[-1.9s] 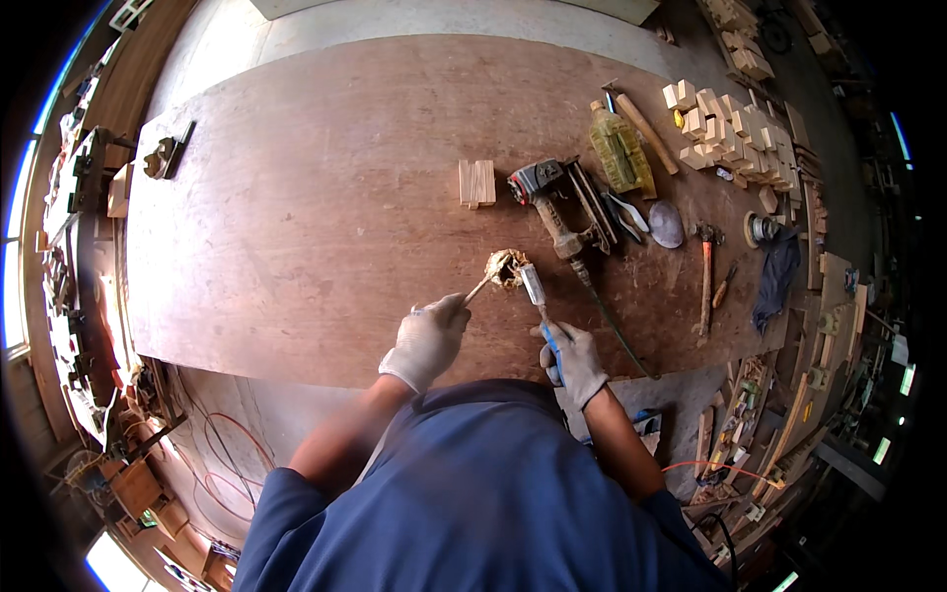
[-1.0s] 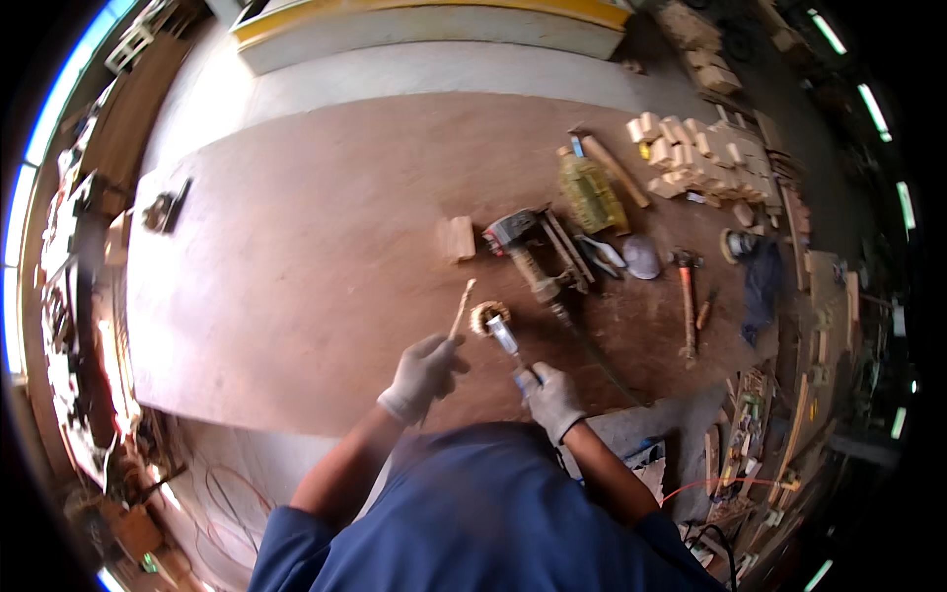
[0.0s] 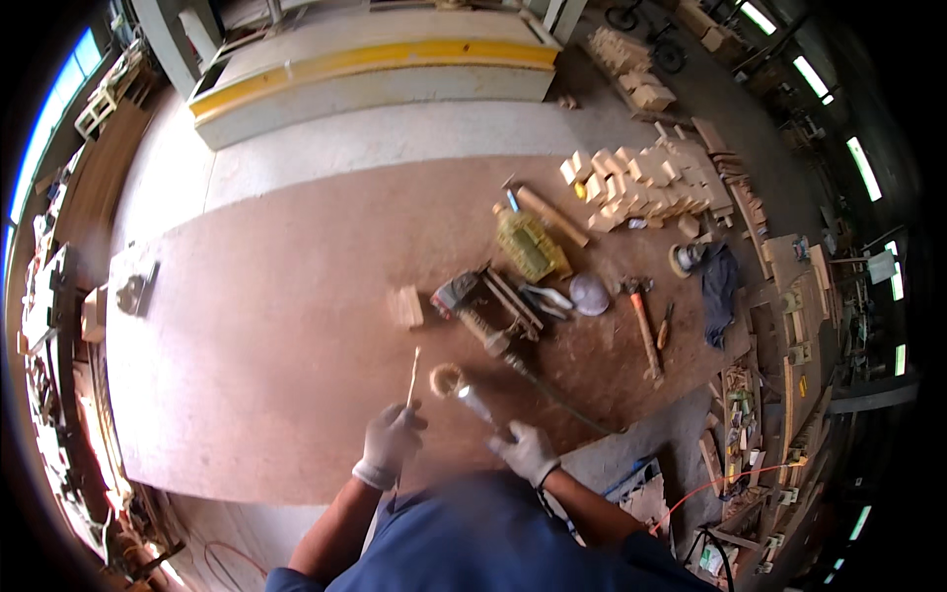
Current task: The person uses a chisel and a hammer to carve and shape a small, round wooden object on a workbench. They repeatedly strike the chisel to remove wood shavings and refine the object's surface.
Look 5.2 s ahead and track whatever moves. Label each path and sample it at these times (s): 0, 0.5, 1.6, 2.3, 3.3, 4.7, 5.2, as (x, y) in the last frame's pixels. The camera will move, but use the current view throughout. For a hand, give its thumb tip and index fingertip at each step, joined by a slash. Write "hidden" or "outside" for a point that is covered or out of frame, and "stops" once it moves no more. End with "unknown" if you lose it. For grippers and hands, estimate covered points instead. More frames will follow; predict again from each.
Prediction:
steel chisel: (485, 414) (468, 423) (474, 418) stops
thin wooden stick: (411, 391) (442, 371) (610, 352) (594, 330) (588, 335) (581, 337) (581, 337)
claw hammer with orange wooden handle: (642, 321) (642, 321) (642, 321) (642, 321) (642, 321) (636, 324) (542, 384)
left hand: (408, 409)/(417, 405) (434, 398)/(441, 392) (421, 412)/(419, 397) (436, 419)/(417, 387) (449, 399)/(429, 367) (461, 399)/(441, 361) (463, 404)/(442, 367)
right hand: (491, 438)/(507, 440) (487, 431)/(502, 424) (595, 381)/(594, 388) (578, 357)/(585, 361) (577, 362)/(585, 359) (630, 359)/(633, 365) (541, 402)/(544, 417)

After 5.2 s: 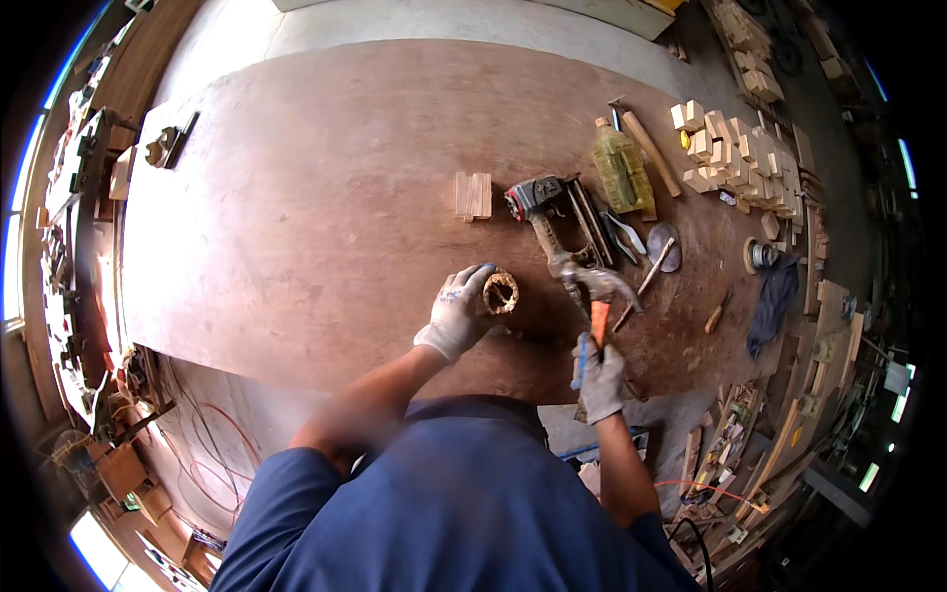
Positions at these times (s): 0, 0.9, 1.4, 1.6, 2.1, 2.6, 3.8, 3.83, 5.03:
claw hammer with orange wooden handle: (598, 321) (554, 306) (542, 326) (550, 304) (559, 313) (546, 325) (559, 323) (559, 333) (556, 315)
right hand: (583, 337)/(580, 353) (546, 327)/(562, 331) (536, 336)/(552, 336) (545, 323)/(559, 330) (545, 328)/(561, 317) (537, 333)/(553, 329) (543, 328)/(558, 318) (539, 333)/(554, 327) (543, 337)/(560, 335)

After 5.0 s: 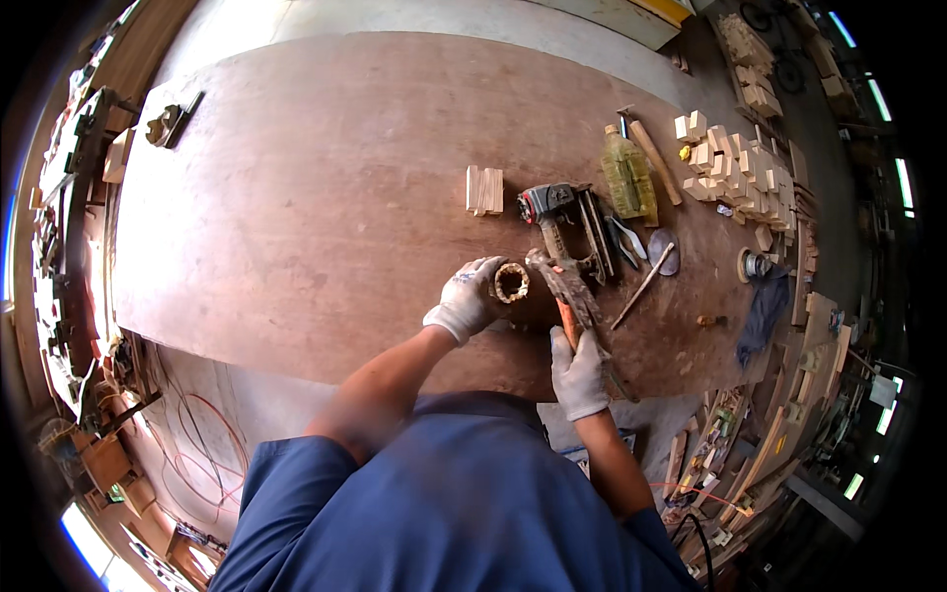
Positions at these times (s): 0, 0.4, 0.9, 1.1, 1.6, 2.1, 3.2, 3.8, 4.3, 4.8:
claw hammer with orange wooden handle: (567, 314) (548, 313) (568, 313) (595, 318) (577, 325) (580, 323) (655, 355) stops
right hand: (551, 336)/(566, 335) (539, 334)/(554, 341) (553, 327)/(565, 330) (572, 333)/(582, 334) (554, 335)/(567, 325) (554, 343)/(558, 354) (602, 324)/(613, 318) (539, 350)/(542, 344) (617, 299)/(626, 294) (624, 264)/(631, 243)

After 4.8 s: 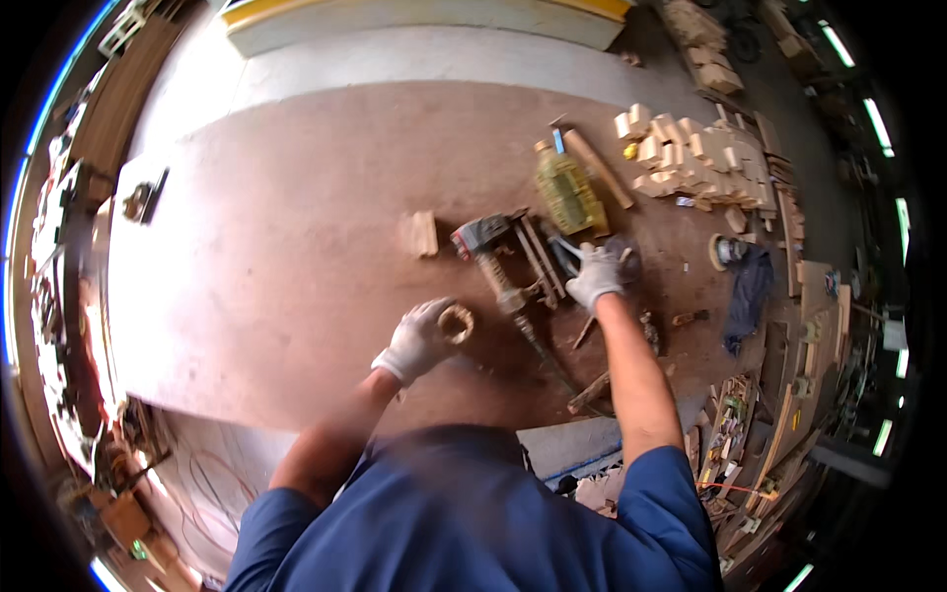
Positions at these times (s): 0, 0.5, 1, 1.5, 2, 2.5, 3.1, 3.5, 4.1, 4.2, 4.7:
small round hollow wooden piece: (454, 324) (459, 323) (449, 335) (457, 330) (463, 328) (444, 332) (429, 331) (435, 341) (443, 341) stops
steel chisel: (473, 360) (473, 360) (473, 360) (473, 360) (473, 360) (473, 360) (473, 360) (507, 367) (460, 364) (457, 363) (451, 359)
metal pliers: (568, 255) (525, 343) (495, 376) (469, 378) (459, 377) (579, 336) (565, 329) (551, 331) stops
left hand: (459, 341)/(454, 303) (463, 341)/(455, 301) (462, 354)/(450, 304) (458, 338)/(452, 305) (461, 338)/(449, 308) (452, 355)/(445, 301) (440, 352)/(432, 307) (443, 366)/(434, 315) (455, 360)/(439, 317) stops
right hand: (580, 277)/(585, 254) (544, 364)/(525, 363) (514, 401)/(513, 390) (499, 402)/(487, 392) (489, 391)/(474, 395) (564, 354)/(570, 360) (536, 360)/(545, 358) (516, 377)/(521, 372) (497, 383)/(488, 356) (496, 383)/(487, 358) (488, 383)/(481, 355)

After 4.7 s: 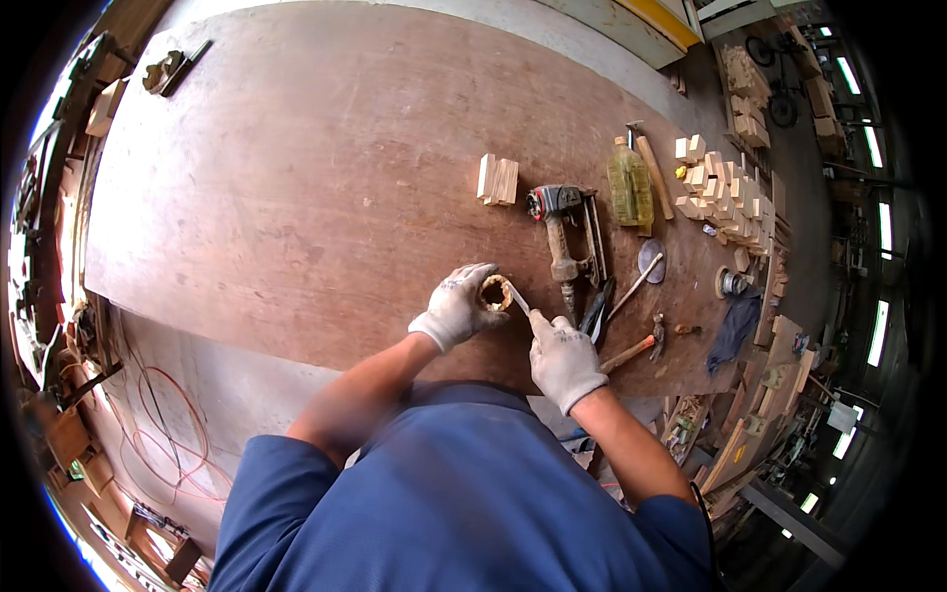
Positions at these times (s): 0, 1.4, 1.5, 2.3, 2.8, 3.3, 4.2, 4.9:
steel chisel: (527, 309) (517, 298) (515, 300) (522, 303) (524, 301) (512, 296) (528, 302) (529, 302)
right hand: (541, 341)/(537, 313) (538, 314)/(537, 312) (534, 309)/(534, 305) (538, 324)/(540, 321) (534, 318)/(539, 320) (531, 310)/(531, 313) (543, 315)/(545, 309) (559, 310)/(535, 296)

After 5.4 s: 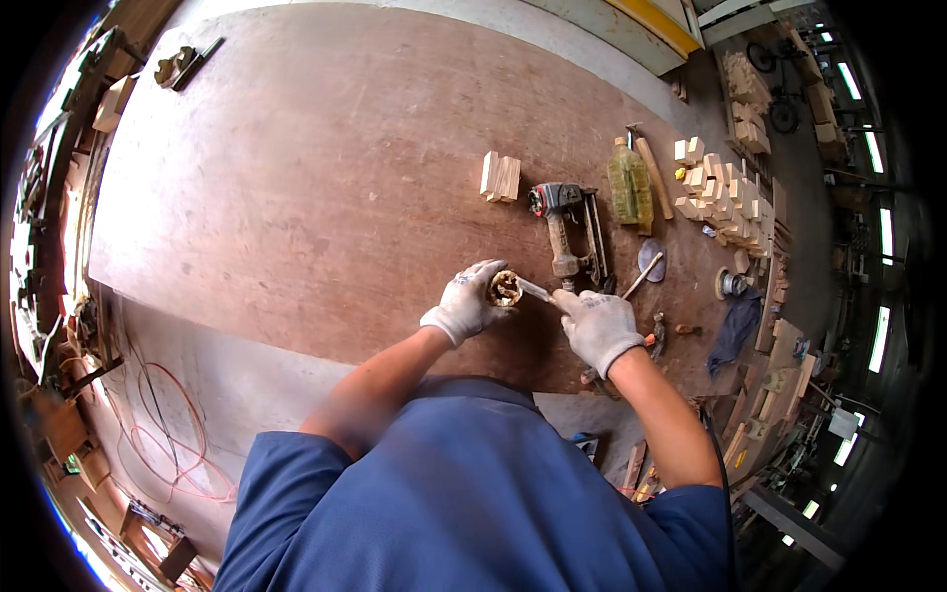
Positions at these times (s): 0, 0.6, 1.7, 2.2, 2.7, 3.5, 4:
small round hollow wooden piece: (503, 290) (505, 292) (503, 293) (481, 315) (452, 365) (422, 375) (429, 372)
steel chisel: (546, 297) (558, 305) (544, 311) (525, 343) (485, 394) (464, 396) (470, 386)
left hand: (511, 305)/(503, 264) (507, 311)/(504, 259) (510, 308)/(503, 265) (480, 327)/(479, 292) (448, 380)/(447, 349) (431, 383)/(418, 361) (437, 382)/(422, 359)
right hand: (567, 317)/(561, 300) (573, 324)/(579, 317) (559, 331)/(562, 323) (533, 362)/(535, 359) (490, 413)/(489, 406) (474, 414)/(466, 408) (483, 396)/(476, 394)

